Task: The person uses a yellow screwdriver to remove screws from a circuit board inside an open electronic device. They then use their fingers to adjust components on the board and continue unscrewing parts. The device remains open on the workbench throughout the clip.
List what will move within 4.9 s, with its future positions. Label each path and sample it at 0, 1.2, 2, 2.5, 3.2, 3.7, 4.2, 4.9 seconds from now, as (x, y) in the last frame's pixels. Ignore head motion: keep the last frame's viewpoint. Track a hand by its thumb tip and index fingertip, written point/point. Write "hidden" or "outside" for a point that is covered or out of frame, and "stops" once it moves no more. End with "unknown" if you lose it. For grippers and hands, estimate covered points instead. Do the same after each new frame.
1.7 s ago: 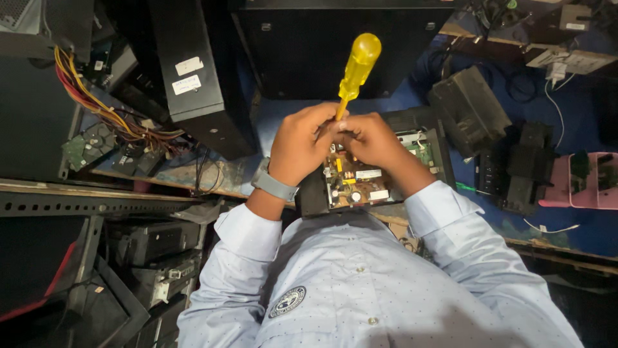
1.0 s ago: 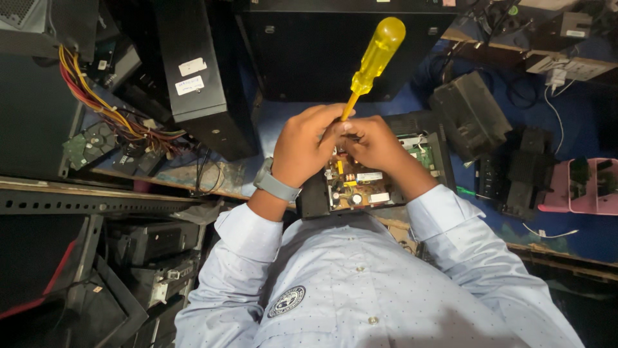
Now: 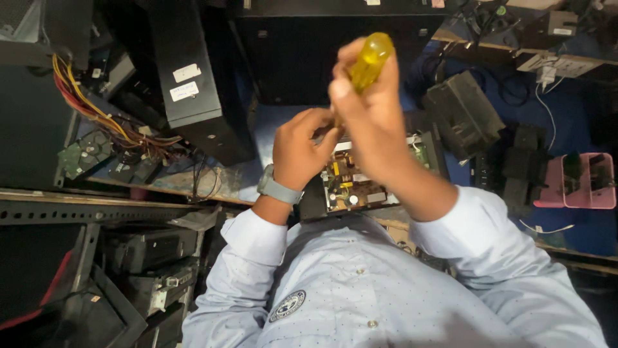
yellow screwdriver: (363, 75) (348, 88) (352, 94) (346, 93) (344, 90) (340, 91) (342, 83) (340, 89)
right hand: (337, 84)/(346, 54) (342, 103)/(346, 80) (336, 112)/(347, 79) (327, 117)/(336, 101) (326, 115)/(326, 98) (321, 123)/(324, 109) (323, 127)/(328, 91) (327, 126)/(326, 101)

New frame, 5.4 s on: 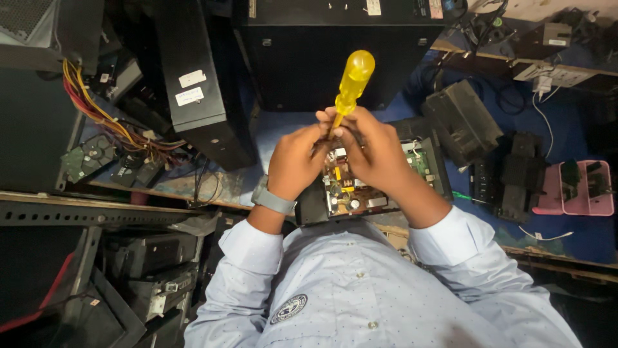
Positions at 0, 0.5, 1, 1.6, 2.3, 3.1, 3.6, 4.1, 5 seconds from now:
yellow screwdriver: (347, 99) (340, 101) (326, 114) (282, 168) (262, 218) (290, 239) (272, 241) (276, 258) (273, 260)
left hand: (335, 142)/(332, 127) (328, 144)/(328, 125) (340, 146)/(326, 142) (323, 144)/(313, 153) (324, 161)/(314, 172) (350, 203)/(355, 203) (344, 219)/(321, 212) (346, 238)/(326, 228) (346, 238)/(325, 230)
right hand: (334, 129)/(329, 111) (336, 135)/(323, 108) (346, 156)/(331, 133) (329, 165)/(329, 149) (331, 162)/(331, 156) (490, 234)/(482, 231) (453, 246)/(451, 241) (469, 227)/(465, 224) (461, 213)/(463, 210)

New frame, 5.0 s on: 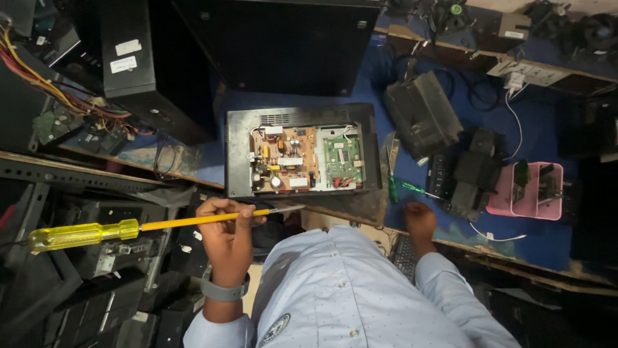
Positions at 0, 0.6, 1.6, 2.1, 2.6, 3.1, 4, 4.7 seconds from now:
yellow screwdriver: (162, 224) (155, 218) (261, 156) (264, 154) (264, 163) (272, 169) (268, 159) (281, 173)
left hand: (248, 210)/(227, 201) (239, 205)/(221, 197) (251, 186)/(256, 162) (261, 183)/(262, 163) (260, 189)/(267, 159) (242, 187)/(251, 180) (257, 180)/(257, 166) (252, 189)/(255, 178)
right hand: (403, 200)/(406, 198) (403, 205)/(405, 200) (220, 176)/(217, 143) (228, 168)/(226, 148) (233, 178)/(230, 162) (245, 178)/(239, 165) (218, 179)/(231, 114) (236, 169)/(269, 175)

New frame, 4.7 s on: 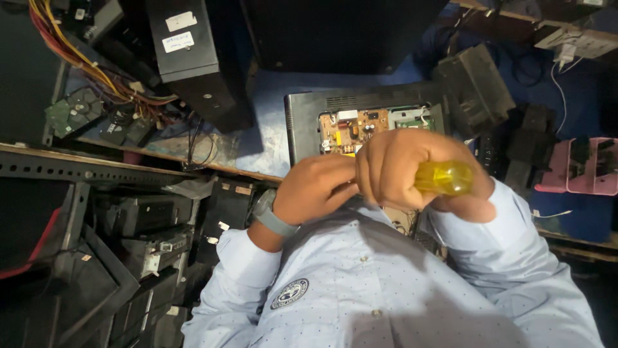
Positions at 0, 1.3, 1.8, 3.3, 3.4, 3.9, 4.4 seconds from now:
yellow screwdriver: (430, 178) (388, 155) (390, 155) (375, 167) (372, 167) (373, 172) (365, 170)
left hand: (357, 190)/(361, 178) (359, 180)/(361, 159) (357, 180)/(355, 169) (350, 183)/(354, 163) (349, 180)/(343, 168) (352, 183)/(353, 166) (348, 182)/(348, 166)
right hand: (494, 192)/(439, 184) (363, 165)/(376, 127) (354, 173)/(363, 158) (359, 177)/(348, 163) (352, 188)/(349, 168) stops

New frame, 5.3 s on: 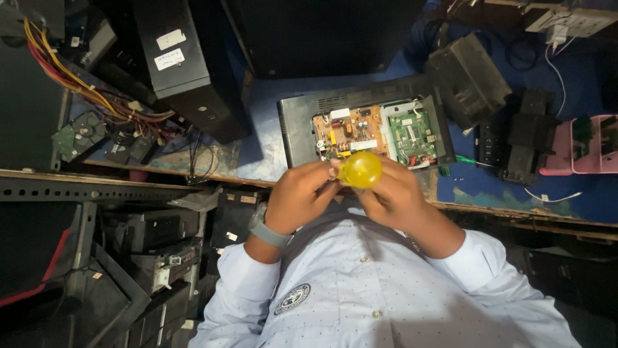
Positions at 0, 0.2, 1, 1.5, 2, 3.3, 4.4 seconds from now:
yellow screwdriver: (354, 171) (348, 182) (339, 174) (274, 162) (197, 246) (238, 249) (300, 166)
left hand: (339, 183)/(340, 170) (338, 177)/(333, 165) (342, 182)/(339, 173) (334, 180)/(323, 176) (298, 187)/(286, 186) (279, 178)/(283, 178) (296, 149)/(308, 130)
right hand: (349, 177)/(341, 166) (339, 194)/(338, 172) (367, 164)/(361, 141) (354, 182)/(348, 171) (341, 186)/(339, 183) (491, 142)/(491, 145) (456, 197)/(460, 196)

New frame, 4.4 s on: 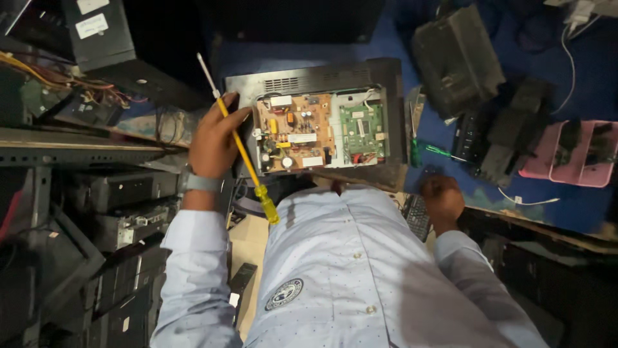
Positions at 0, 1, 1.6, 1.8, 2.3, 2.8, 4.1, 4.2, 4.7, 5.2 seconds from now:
yellow screwdriver: (239, 145) (249, 137) (238, 129) (238, 130) (238, 130) (237, 128) (234, 129) stops
left hand: (237, 125)/(247, 106) (234, 120)/(245, 97) (249, 141)/(238, 102) (255, 140)/(240, 102) (254, 140)/(241, 102) (255, 143)/(237, 103) (237, 140)/(236, 110) (236, 140)/(235, 110) (242, 146)/(233, 108) (242, 146)/(237, 109)
right hand: (425, 181)/(430, 180) (391, 109)/(392, 103) (318, 100)/(317, 85) (317, 100)/(317, 84) (318, 104)/(317, 91) (314, 100)/(313, 88) (305, 111)/(300, 92) (295, 140)/(288, 116) (286, 146)/(282, 126) (285, 144)/(278, 127)

